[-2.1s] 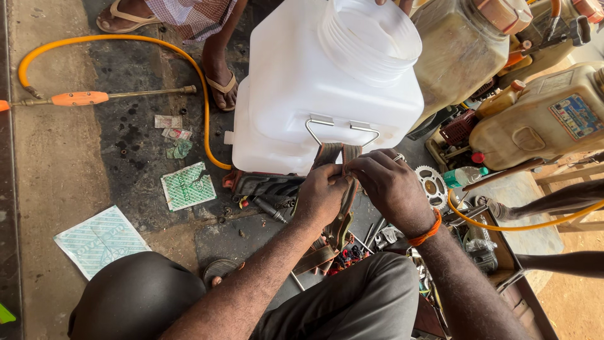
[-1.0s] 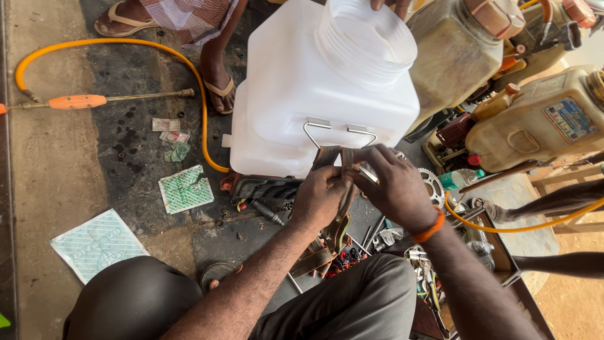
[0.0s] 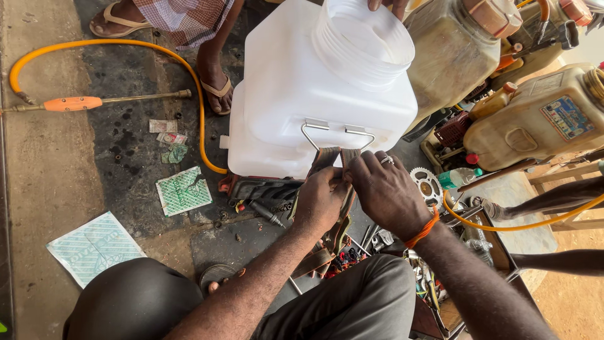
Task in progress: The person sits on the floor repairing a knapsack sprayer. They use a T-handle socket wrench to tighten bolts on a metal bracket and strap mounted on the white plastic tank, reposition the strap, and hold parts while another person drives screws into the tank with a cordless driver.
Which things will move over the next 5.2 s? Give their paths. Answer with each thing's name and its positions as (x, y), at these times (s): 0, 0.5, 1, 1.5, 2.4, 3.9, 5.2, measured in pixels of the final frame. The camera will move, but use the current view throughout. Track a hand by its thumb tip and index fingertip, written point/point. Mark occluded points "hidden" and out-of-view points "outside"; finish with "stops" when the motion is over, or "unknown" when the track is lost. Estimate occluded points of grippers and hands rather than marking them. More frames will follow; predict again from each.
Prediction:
T-handle socket wrench: (294, 285) (294, 285) (294, 285) (294, 285) (294, 285) (294, 285) (309, 311)
worn olive-brown shoulder straps: (344, 208) (344, 209) (340, 210) (326, 215) (320, 197) (332, 216) (289, 215)
black-handled screwdriver: (263, 212) (263, 212) (263, 212) hidden hidden (335, 123) hidden
left hand: (348, 182)/(346, 177) (347, 182)/(343, 177) (344, 182)/(341, 177) (332, 200)/(325, 191) (231, 212)/(211, 204) (333, 185)/(316, 183) (318, 200)/(314, 191)
right hand: (349, 175)/(356, 169) (353, 182)/(354, 173) (357, 187)/(355, 176) (348, 208)/(349, 206) (258, 233)/(262, 225) (370, 125)/(339, 141) (354, 339)/(354, 337)

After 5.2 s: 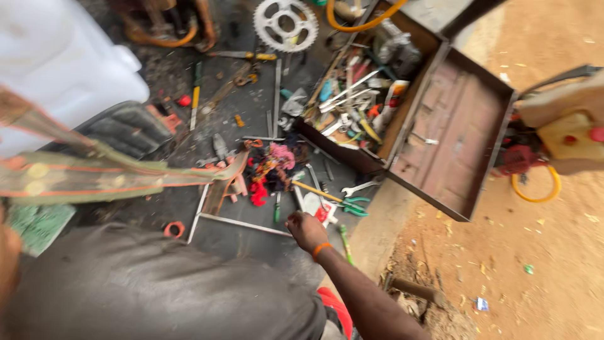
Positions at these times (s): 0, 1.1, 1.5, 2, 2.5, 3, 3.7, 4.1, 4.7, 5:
T-handle socket wrench: (245, 225) (301, 163) (348, 35) outside outside outside outside outside outside outside
worn olive-brown shoulder straps: (94, 175) (125, 140) (134, 136) (143, 125) (140, 118) (135, 116) (129, 107) (127, 108) (127, 107) (132, 111)
left hand: (14, 153)/(6, 145) (2, 115)/outside outside outside outside outside outside outside outside outside
right hand: (288, 223)/(291, 219) (298, 178)/(297, 171) (328, 20)/(328, 15) outside outside outside outside outside outside outside

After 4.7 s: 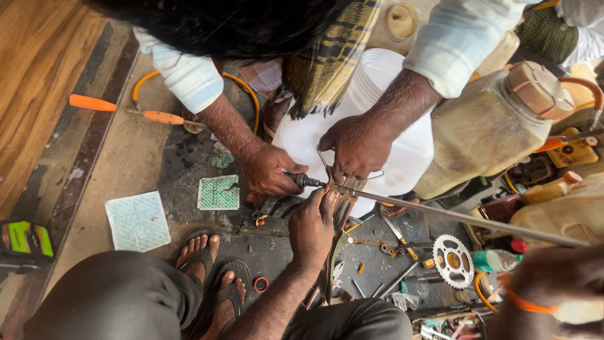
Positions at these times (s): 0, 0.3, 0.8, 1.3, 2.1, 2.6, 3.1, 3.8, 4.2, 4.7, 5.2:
worn olive-brown shoulder straps: (339, 229) (336, 229) (336, 224) (337, 227) (338, 224) (334, 228) (333, 230) (333, 224) stops
left hand: (328, 194)/(326, 194) (328, 196)/(325, 191) (325, 193)/(322, 186) (326, 194)/(324, 188) (327, 192)/(326, 186) (325, 192)/(323, 186) (324, 189)/(324, 188) (324, 191)/(321, 187) stops
right hand: (596, 241)/(573, 252) (589, 243)/(565, 246) (583, 231)/(558, 227) (584, 223)/(564, 218) outside/(591, 225) (591, 221)/(565, 218) outside/(586, 245) outside/(555, 255) (599, 247)/(561, 251) (563, 235)/(542, 238) (564, 245)/(548, 240)

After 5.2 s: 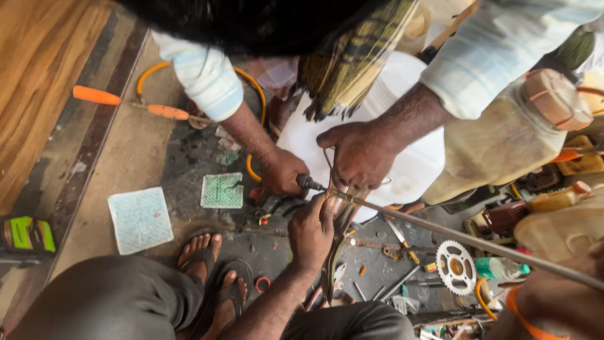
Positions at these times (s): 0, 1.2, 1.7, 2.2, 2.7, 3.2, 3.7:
T-handle socket wrench: (481, 243) (478, 239) (466, 249) (473, 246) (446, 254) (479, 250) (471, 253)
right hand: (579, 268)/(561, 261) (592, 253)/(573, 250) (580, 273)/(566, 268) (579, 267)/(567, 263) (561, 262)/(552, 256) (570, 270)/(559, 259) (564, 274)/(556, 261)

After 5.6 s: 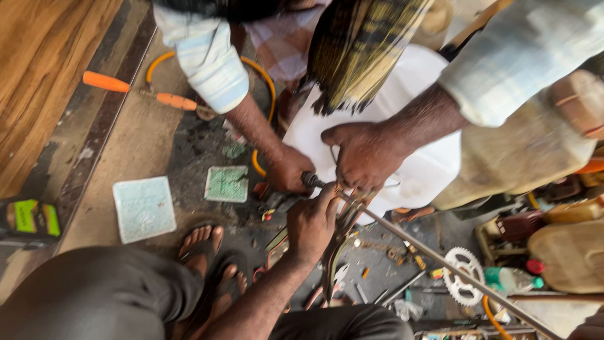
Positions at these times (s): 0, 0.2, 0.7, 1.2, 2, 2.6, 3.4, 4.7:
T-handle socket wrench: (462, 276) (457, 268) (458, 265) (476, 274) (476, 288) (478, 292) (468, 279) (447, 265)
left hand: (338, 199)/(334, 184) (338, 200)/(334, 185) (337, 199)/(333, 181) (339, 202)/(336, 186) (339, 206)/(325, 186) (336, 204)/(328, 202) (333, 209)/(329, 210) (337, 206)/(330, 207)
right hand: (380, 154)/(351, 179) (356, 140)/(333, 161) (371, 147)/(335, 158) outside/(540, 239) outside/(587, 308) outside/(588, 306) outside/(568, 277) (553, 280)/(517, 258)

